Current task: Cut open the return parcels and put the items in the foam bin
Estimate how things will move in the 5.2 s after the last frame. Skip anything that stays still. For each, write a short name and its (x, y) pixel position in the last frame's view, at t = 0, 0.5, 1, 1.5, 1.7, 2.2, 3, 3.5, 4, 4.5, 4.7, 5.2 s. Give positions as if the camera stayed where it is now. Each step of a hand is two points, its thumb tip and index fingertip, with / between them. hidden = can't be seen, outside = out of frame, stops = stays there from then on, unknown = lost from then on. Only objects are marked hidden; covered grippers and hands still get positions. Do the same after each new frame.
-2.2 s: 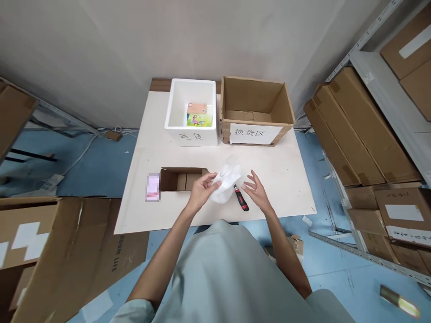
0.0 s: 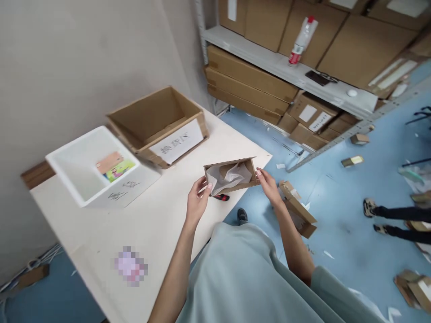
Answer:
white wrapping sheet: (229, 176) (295, 185) hidden hidden hidden hidden hidden hidden hidden hidden hidden hidden
small open cardboard box: (232, 175) (298, 183) hidden hidden hidden hidden hidden hidden hidden hidden hidden hidden
small taped cardboard parcel: hidden hidden hidden outside outside outside outside outside outside outside (127, 263) (142, 255)
left hand: (211, 183)/(207, 177) (282, 174)/(277, 171) (249, 190)/(247, 188) (159, 318)/(164, 300) outside outside outside outside outside outside (143, 286)/(134, 281) (138, 312)/(138, 300)
right hand: (257, 171)/(253, 168) (319, 186)/(311, 186) (268, 182)/(264, 184) (171, 283)/(177, 269) outside outside outside outside outside outside (108, 289)/(108, 292) (135, 294)/(137, 289)

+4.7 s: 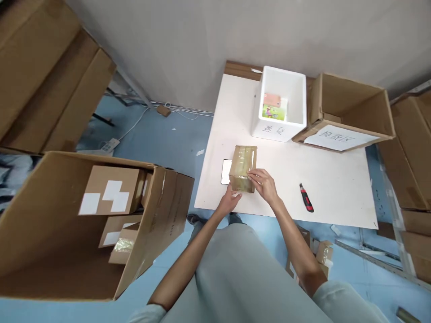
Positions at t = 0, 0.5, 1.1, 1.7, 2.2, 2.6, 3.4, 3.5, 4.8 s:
small taped cardboard parcel: (243, 169) (254, 175) (251, 182) stops
medium taped cardboard parcel: (125, 245) (125, 245) (133, 246) (146, 244) (85, 243) (131, 188) (278, 171) (279, 170) (274, 173)
left hand: (244, 192)/(233, 181) (231, 201)/(228, 193) (113, 255)/(107, 255) unknown
right hand: (251, 177)/(244, 176) (248, 194)/(246, 191) (125, 238)/(126, 236) (129, 241)/(134, 231) (81, 237)/(98, 220) (153, 214)/(162, 192) (299, 194)/(297, 191) (298, 195)/(296, 192) (120, 207)/(124, 204)

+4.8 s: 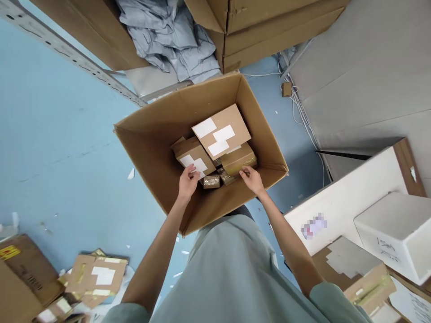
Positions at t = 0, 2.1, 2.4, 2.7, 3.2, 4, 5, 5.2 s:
long parcel with white labels: (221, 131) (202, 152) (200, 162) (207, 161) (330, 221) (364, 286) (369, 279) (381, 287)
left hand: (199, 172)/(195, 165) (198, 175)/(194, 171) (190, 183)/(183, 184) (186, 187)/(178, 179) (309, 287)/(287, 235) outside/(351, 312) (384, 322)/(369, 285) outside/(382, 294)
right hand: (241, 172)/(240, 168) (175, 140)/(183, 126) (204, 144)/(202, 136) (239, 149)/(245, 135) (425, 252)/(429, 230) (388, 308)/(399, 299) (349, 305)/(367, 306) (363, 313)/(376, 311)

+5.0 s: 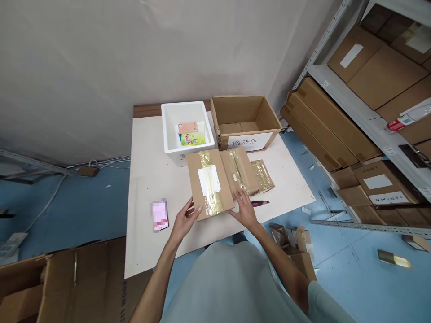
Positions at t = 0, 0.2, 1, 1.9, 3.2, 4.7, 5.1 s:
long parcel with white labels: (209, 183) (224, 171) (210, 181) (201, 206) (195, 195) (194, 205) (196, 211)
left hand: (204, 208)/(196, 196) (221, 191)/(211, 182) (223, 203)/(187, 198) (179, 229)/(166, 211) (171, 227)/(173, 221) (173, 254)/(161, 231) (175, 240)/(170, 230)
right hand: (227, 211)/(232, 191) (239, 196)/(243, 181) (235, 200)/(242, 183) (228, 211)/(233, 199) (223, 203)/(223, 200) (226, 230)/(230, 208) (221, 220)/(223, 209)

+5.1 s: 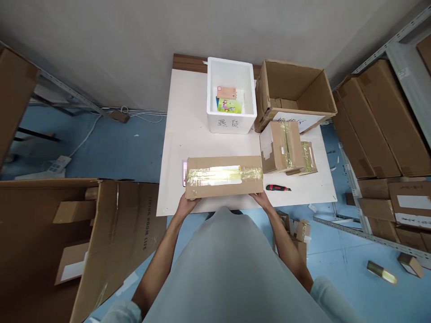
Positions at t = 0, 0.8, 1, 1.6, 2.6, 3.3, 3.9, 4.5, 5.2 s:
long parcel with white labels: (224, 177) (223, 177) (224, 177) (225, 169) (236, 176) (210, 170) (221, 172) (221, 189) (217, 175)
left hand: (204, 197)/(197, 187) (197, 176)/(199, 183) (190, 186)/(196, 189) (194, 193)/(193, 187) (209, 191)/(210, 178) (174, 175)/(175, 172) (189, 175)/(185, 173) (188, 194)/(182, 187) (281, 160)/(270, 150)
right hand: (248, 192)/(249, 182) (250, 175)/(249, 184) (258, 184)/(251, 187) (255, 186)/(255, 182) (275, 175)/(274, 173) (243, 170)/(246, 170) (255, 168)/(258, 171) (259, 190)/(260, 189) (308, 168)/(314, 167)

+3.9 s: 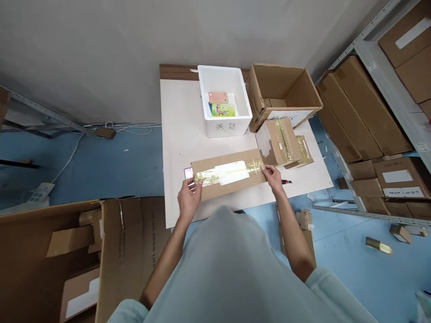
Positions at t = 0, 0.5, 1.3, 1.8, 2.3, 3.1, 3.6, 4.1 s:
small taped cardboard parcel: (303, 151) (303, 151) (303, 151) (307, 140) (315, 139) stops
medium taped cardboard parcel: (279, 142) (279, 142) (279, 142) (284, 140) (290, 142) stops
long parcel with white labels: (228, 174) (230, 190) (225, 177) (225, 177) (225, 177) (228, 178) (234, 177) (242, 176)
red and black utility knife: (286, 181) (286, 181) (286, 181) (286, 181) (286, 181) (273, 182) (295, 164) (243, 169)
left hand: (200, 181)/(194, 180) (202, 199)/(194, 193) (282, 155)/(270, 147) (291, 151)/(279, 146) (293, 154)/(285, 148) (209, 178)/(203, 172) (203, 180)/(203, 176) (215, 180)/(215, 173)
right hand: (261, 165)/(263, 168) (268, 185)/(267, 184) (305, 159)/(310, 157) (308, 149)/(305, 149) (316, 152)/(311, 151) (277, 186)/(274, 182) (303, 163)/(300, 159) (247, 168)/(251, 164)

